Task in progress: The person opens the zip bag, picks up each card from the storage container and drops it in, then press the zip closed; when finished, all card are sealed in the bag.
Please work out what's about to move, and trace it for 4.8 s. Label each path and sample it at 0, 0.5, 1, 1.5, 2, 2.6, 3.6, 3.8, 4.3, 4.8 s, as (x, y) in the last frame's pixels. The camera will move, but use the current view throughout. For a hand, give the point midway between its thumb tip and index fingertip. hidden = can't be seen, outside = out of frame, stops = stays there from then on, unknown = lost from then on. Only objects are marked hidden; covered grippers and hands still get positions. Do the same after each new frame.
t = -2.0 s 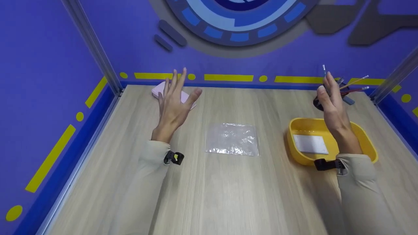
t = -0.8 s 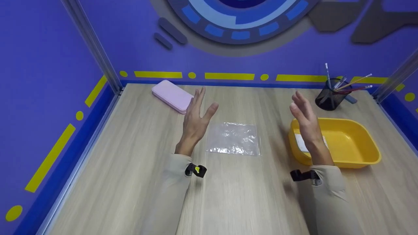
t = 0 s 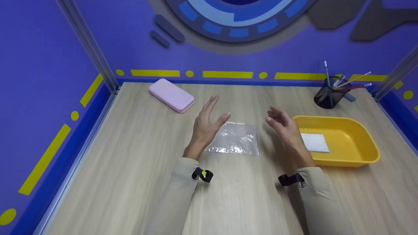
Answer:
clear plastic zip bag: (233, 138) (233, 138) (233, 138) (234, 138) (234, 136) (232, 129) (230, 122) (232, 121) (237, 118) (237, 119)
left hand: (225, 108) (239, 116) (247, 126) (251, 134) (251, 128) (249, 121) (250, 122) (251, 121) (252, 123) (252, 124)
right hand: (271, 115) (265, 126) (261, 134) (260, 135) (257, 128) (252, 124) (253, 126) stops

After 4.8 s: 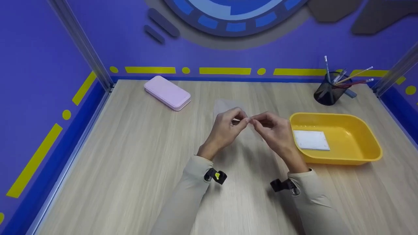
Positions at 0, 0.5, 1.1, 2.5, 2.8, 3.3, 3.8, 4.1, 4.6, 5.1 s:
clear plastic zip bag: (234, 117) (234, 117) (232, 115) (238, 105) (247, 105) (251, 105) (249, 107) (247, 106) (249, 105) (251, 110)
left hand: (250, 122) (250, 123) (249, 123) (249, 122) (245, 123) (239, 119) (238, 118) (230, 118) (236, 116) (239, 112)
right hand: (254, 123) (256, 122) (257, 123) (261, 117) (266, 120) (272, 118) (267, 120) (268, 122) (269, 118) (266, 116)

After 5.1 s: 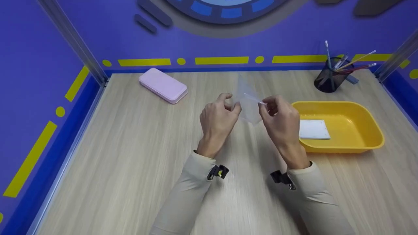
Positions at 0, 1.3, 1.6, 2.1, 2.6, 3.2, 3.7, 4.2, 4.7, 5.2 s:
clear plastic zip bag: (248, 101) (250, 107) (248, 110) (245, 106) (251, 105) (251, 106) (250, 109) stops
right hand: (265, 106) (265, 103) (262, 104) (261, 112) (271, 104) (273, 102) (275, 101) (299, 98) (304, 113) (300, 122)

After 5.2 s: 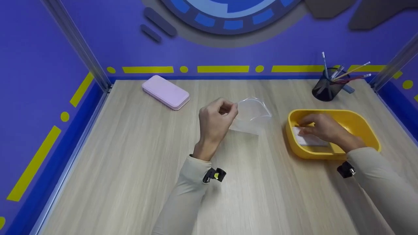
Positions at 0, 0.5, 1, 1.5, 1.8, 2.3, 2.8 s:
clear plastic zip bag: (250, 116) (249, 116) (249, 116) (248, 115) (248, 116) (246, 113) (243, 110)
white card: (310, 137) (310, 137) (312, 138) (317, 129) (320, 121) (304, 106) (289, 95)
left hand: (236, 109) (235, 109) (235, 108) (234, 108) (234, 108) (232, 106) (228, 105)
right hand: (299, 130) (299, 134) (302, 131) (314, 117) (320, 106) (323, 98) (313, 89)

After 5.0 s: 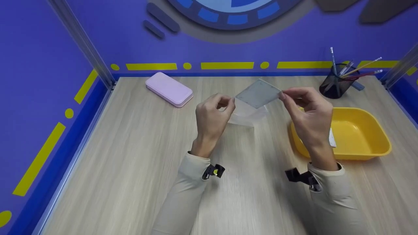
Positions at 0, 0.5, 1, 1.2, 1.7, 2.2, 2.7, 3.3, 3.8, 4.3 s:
white card: (258, 94) (254, 102) (251, 108) (251, 110) (245, 116) (245, 118) stops
white card: (332, 139) (332, 139) (332, 139) (332, 139) (332, 139) (332, 139) (332, 139) (332, 139) (310, 134) (311, 134)
right hand: (286, 98) (277, 102) (270, 106) (268, 107) (266, 110) (275, 107) (293, 109) (306, 120) (305, 126) (305, 132)

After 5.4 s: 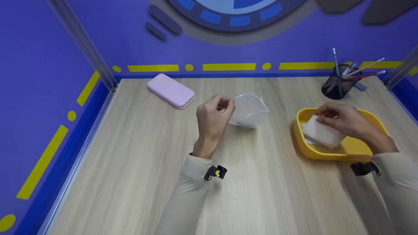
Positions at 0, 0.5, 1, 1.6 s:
white card: (323, 132) (316, 114) (303, 99) (284, 94)
right hand: (318, 120) (324, 103) (325, 94) (314, 92)

